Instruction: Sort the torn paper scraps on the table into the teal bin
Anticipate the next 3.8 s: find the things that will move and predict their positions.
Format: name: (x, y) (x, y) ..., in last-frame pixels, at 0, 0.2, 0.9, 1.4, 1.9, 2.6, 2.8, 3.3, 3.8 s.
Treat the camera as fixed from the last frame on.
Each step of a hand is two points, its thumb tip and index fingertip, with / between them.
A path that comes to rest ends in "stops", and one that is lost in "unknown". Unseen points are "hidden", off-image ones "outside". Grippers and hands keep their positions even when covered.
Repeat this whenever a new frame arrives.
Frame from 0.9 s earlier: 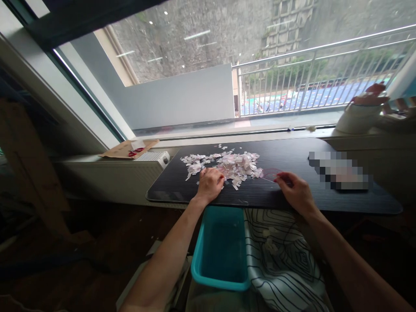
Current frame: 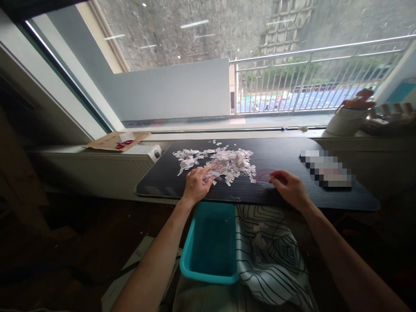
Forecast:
pink transparent protractor: (263, 178) (260, 178) (265, 187) (266, 187) (268, 192) (262, 172) (264, 174) (262, 176) (267, 181)
small white paper scrap: (253, 180) (252, 183) (256, 194) (257, 198) (260, 200) hidden hidden hidden hidden
right hand: (270, 178)/(269, 176) (269, 180)/(268, 178) (272, 186)/(270, 184) (274, 190)/(273, 187) (277, 196)/(277, 194) (270, 175)/(269, 174) (271, 177)/(270, 176) (267, 176)/(265, 174) (274, 180)/(273, 178)

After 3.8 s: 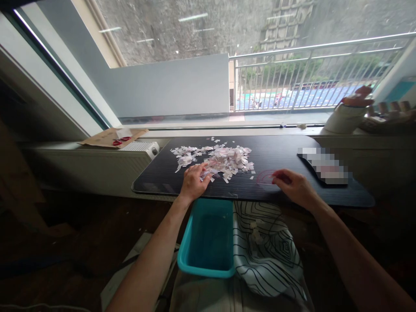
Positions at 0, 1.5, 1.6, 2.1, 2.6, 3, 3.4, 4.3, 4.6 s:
pink transparent protractor: (265, 178) (260, 184) (261, 187) (263, 190) (266, 193) (240, 173) (234, 174) (253, 179) (252, 179)
small white paper scrap: (252, 178) (252, 194) (253, 195) (255, 198) hidden hidden hidden hidden hidden
right hand: (272, 178)/(271, 176) (268, 186)/(267, 186) (268, 188)/(267, 188) (272, 193)/(271, 192) (273, 193)/(271, 192) (244, 176)/(243, 173) (240, 177)/(238, 176) (259, 179)/(257, 177) (259, 179)/(257, 177)

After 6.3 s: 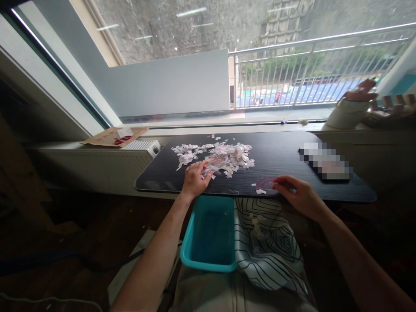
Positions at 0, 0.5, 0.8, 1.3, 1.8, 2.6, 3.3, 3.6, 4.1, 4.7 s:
pink transparent protractor: (265, 184) (271, 185) (270, 190) (265, 181) (261, 176) (261, 176) (262, 177) (261, 177) (262, 177) (251, 166)
left hand: (210, 173)/(209, 164) (210, 173)/(209, 163) (210, 173)/(209, 164) (211, 173)/(212, 170) (239, 169)/(238, 156) (233, 170)/(232, 167) (233, 171)/(233, 169) (225, 168)/(227, 169) (237, 169)/(237, 172) (210, 168)/(211, 164)
right hand: (273, 185)/(272, 183) (279, 189)/(279, 187) (279, 193)/(278, 191) (272, 185)/(273, 183) (269, 179)/(269, 177) (269, 179)/(269, 177) (270, 179)/(269, 177) (270, 179)/(269, 177) (270, 179)/(269, 177) (258, 170)/(256, 168)

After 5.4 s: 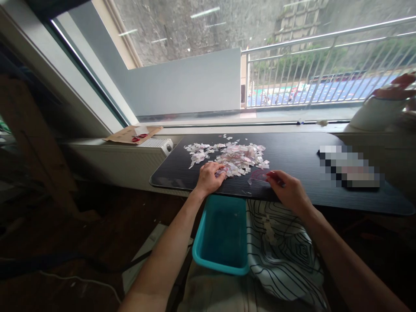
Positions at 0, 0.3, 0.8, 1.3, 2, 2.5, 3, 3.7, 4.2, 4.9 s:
pink transparent protractor: (259, 175) (246, 190) (240, 175) (235, 174) (234, 183) (243, 176) (243, 168) (242, 171) (242, 171) (240, 166)
right hand: (267, 181)/(265, 178) (257, 193)/(254, 191) (249, 179)/(247, 176) (245, 179)/(243, 177) (244, 188)/(240, 186) (250, 179)/(248, 176) (252, 173)/(249, 170) (251, 174)/(248, 172) (251, 175)/(249, 173) (246, 175)/(243, 173)

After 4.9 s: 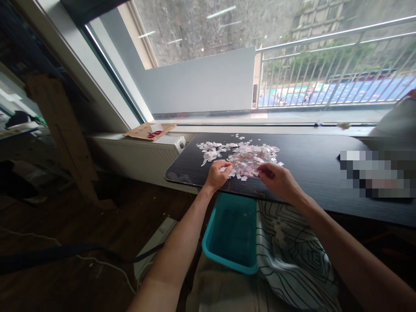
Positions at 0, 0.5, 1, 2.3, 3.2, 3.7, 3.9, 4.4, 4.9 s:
pink transparent protractor: (253, 166) (263, 175) (273, 177) (287, 183) (291, 190) (294, 188) (287, 183) (283, 177) (282, 177)
small white paper scrap: hidden (258, 183) (262, 183) (271, 185) (279, 215) hidden hidden hidden hidden
left hand: (230, 168)/(233, 170) (232, 169)/(234, 170) (235, 172)/(236, 173) (236, 172)/(236, 174) (237, 174)/(237, 169) (238, 173)/(233, 170) (240, 172)/(241, 172) (238, 172)/(240, 170) (234, 176)/(235, 175)
right hand: (259, 176)/(256, 174) (274, 179)/(270, 176) (282, 180)/(279, 177) (296, 185)/(292, 182) (305, 197)/(301, 194) (304, 192)/(300, 189) (296, 187)/(293, 184) (291, 181)/(289, 178) (291, 181)/(290, 178)

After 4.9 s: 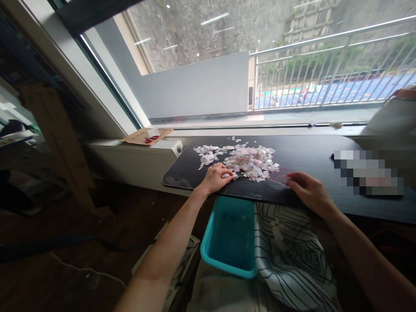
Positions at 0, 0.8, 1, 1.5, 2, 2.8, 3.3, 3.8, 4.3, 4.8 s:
pink transparent protractor: (279, 178) (249, 175) (253, 177) (270, 182) (264, 182) (281, 190) (280, 197) (285, 197) (280, 181) (282, 180)
narrow white paper strip: hidden (239, 182) (243, 185) (265, 189) (269, 191) (272, 194) (276, 201) hidden hidden hidden
left hand: (232, 178)/(233, 177) (225, 174)/(226, 173) stops
right hand: (288, 181)/(286, 178) (258, 179)/(253, 177) (262, 182)/(258, 180) (279, 185)/(275, 182) (273, 181)/(267, 182) (292, 192)/(287, 192) (291, 196)/(285, 195) (296, 198)/(292, 197) (289, 182)/(284, 181) (294, 184)/(289, 183)

